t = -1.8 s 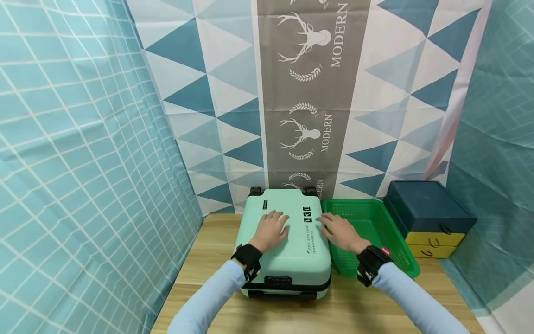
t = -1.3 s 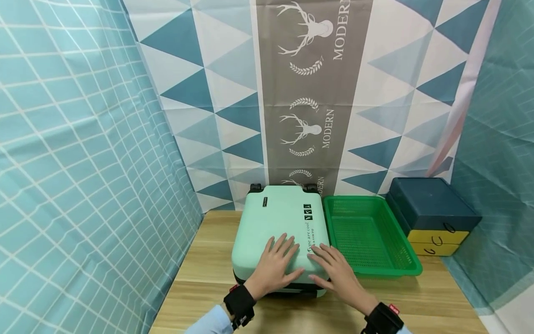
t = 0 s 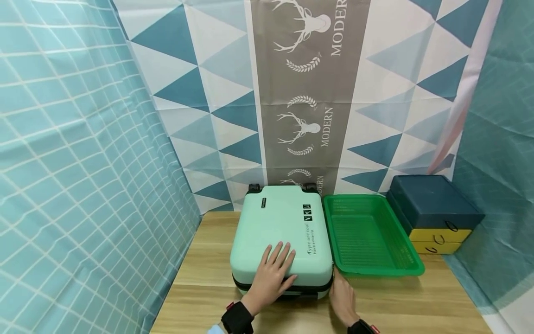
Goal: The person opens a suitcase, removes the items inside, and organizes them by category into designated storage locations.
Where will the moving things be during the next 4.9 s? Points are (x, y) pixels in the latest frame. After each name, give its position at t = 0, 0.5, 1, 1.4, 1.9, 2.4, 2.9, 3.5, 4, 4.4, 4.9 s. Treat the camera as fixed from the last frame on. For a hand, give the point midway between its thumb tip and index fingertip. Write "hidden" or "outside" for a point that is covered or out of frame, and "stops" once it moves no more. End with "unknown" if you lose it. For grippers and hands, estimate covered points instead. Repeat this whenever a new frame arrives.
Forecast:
left hand: (292, 267) (292, 267) (292, 266) (291, 266) (292, 267) (291, 267) (291, 267) (282, 282) (277, 301) (273, 310) (274, 303)
right hand: (334, 277) (331, 273) (334, 283) (339, 290) (334, 287) (336, 297) (303, 304) (277, 308) (273, 310) (277, 309) (266, 278)

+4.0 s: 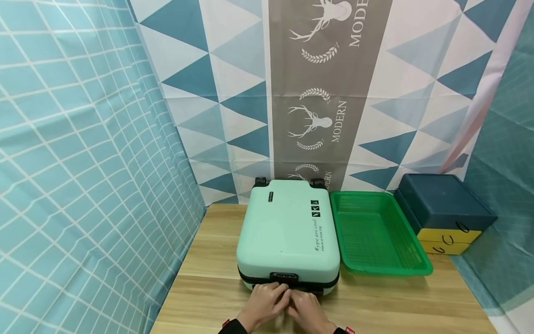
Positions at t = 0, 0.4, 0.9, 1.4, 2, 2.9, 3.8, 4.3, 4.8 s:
mint green suitcase: (289, 234) (288, 233) (288, 234) (288, 235) (289, 234) (289, 235) (289, 235) (287, 238) (281, 242)
left hand: (285, 297) (281, 306) (281, 299) (278, 299) (253, 294) (233, 289) (227, 282) (231, 295) (248, 311)
right hand: (280, 305) (284, 305) (276, 274) (282, 260) (282, 260) (283, 261) (290, 262) (295, 263) (305, 255)

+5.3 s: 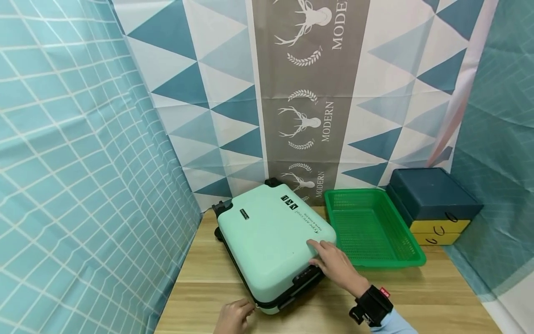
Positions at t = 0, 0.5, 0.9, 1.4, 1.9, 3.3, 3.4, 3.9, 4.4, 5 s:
left hand: (245, 315) (261, 314) (274, 312) (282, 312) (295, 303) (308, 291) (307, 292) (297, 288) (266, 288) (227, 280)
right hand: (304, 255) (309, 242) (314, 234) (296, 256) (303, 250) (288, 253) stops

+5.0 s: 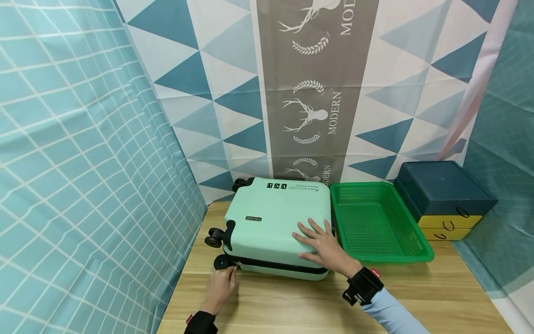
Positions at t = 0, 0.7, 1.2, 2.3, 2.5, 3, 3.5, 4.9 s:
left hand: (231, 274) (215, 272) (217, 271) (228, 287) (232, 290) (245, 296) (258, 303) (299, 299)
right hand: (293, 248) (292, 248) (293, 251) (306, 240) (309, 234) (314, 226) (313, 226) (285, 246)

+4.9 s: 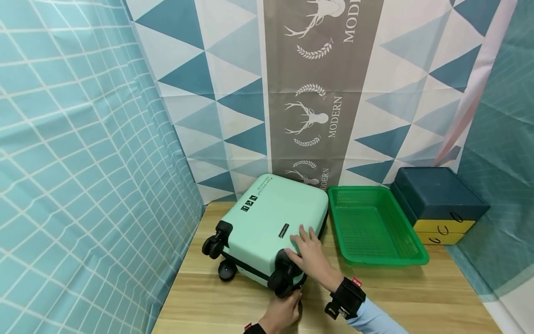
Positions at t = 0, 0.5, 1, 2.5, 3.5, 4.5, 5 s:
mint green suitcase: (274, 229) (276, 229) (279, 228) (285, 227) stops
left hand: (298, 300) (314, 288) (321, 282) (308, 290) (276, 286) (240, 290) (232, 275)
right hand: (285, 246) (269, 252) (276, 250) (287, 249) (299, 246) unknown

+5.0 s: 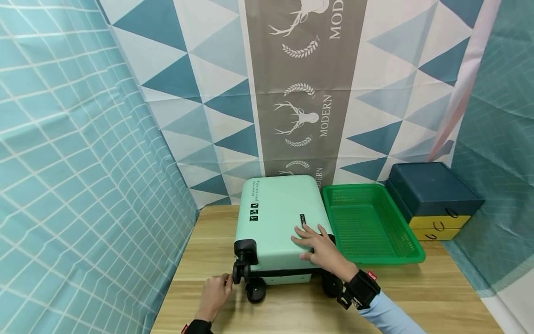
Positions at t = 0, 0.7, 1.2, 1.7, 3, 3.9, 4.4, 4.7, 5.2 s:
mint green suitcase: (283, 229) (286, 229) (286, 229) (286, 231) (283, 230) (265, 222) (262, 223) (264, 222) (253, 227)
left hand: (226, 282) (228, 271) (229, 272) (229, 246) (274, 252) (240, 246) (241, 253) (241, 249) (209, 249)

